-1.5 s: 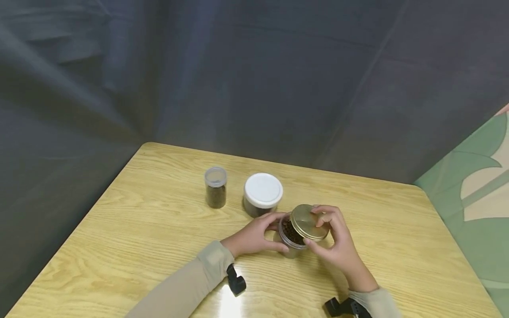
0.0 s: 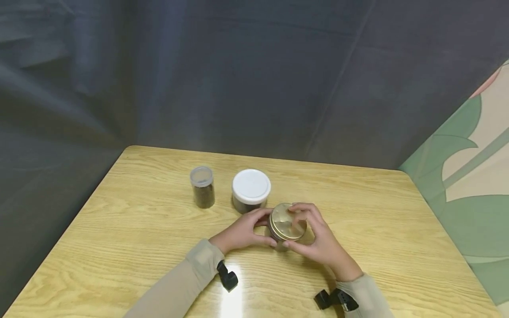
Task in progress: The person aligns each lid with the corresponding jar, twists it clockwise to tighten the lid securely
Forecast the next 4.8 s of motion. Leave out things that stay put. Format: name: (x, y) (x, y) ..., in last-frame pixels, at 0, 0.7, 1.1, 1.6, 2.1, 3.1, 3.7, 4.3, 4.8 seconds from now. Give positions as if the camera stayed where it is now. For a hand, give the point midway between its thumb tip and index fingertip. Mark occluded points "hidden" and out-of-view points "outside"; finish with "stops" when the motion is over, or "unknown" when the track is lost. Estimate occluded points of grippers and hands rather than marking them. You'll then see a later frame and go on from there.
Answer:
right hand: (294, 234) (292, 224) (291, 224) (290, 224) (290, 224) (288, 223) (290, 224) stops

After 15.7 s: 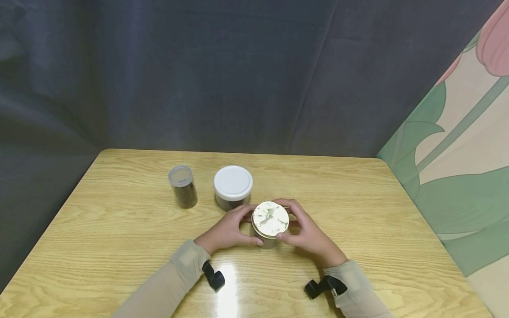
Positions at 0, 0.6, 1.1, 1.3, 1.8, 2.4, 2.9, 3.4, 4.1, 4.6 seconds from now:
round gold metal lid: (270, 218) (270, 219) (270, 219) (270, 218) (270, 217) (274, 209) (277, 198) (279, 190) (279, 183) hidden
short clear jar with dark brown contents: (269, 232) (269, 233) (268, 233) (269, 233) (270, 231) (273, 222) (275, 212) (277, 204) (277, 197) hidden
left hand: (269, 224) (269, 223) (269, 224) (269, 223) (270, 222) (271, 214) (270, 204) (270, 198) (271, 193) unknown
right hand: (280, 218) (279, 219) (280, 219) (282, 219) (283, 222) (286, 215) (290, 207) (292, 199) (292, 192) unknown

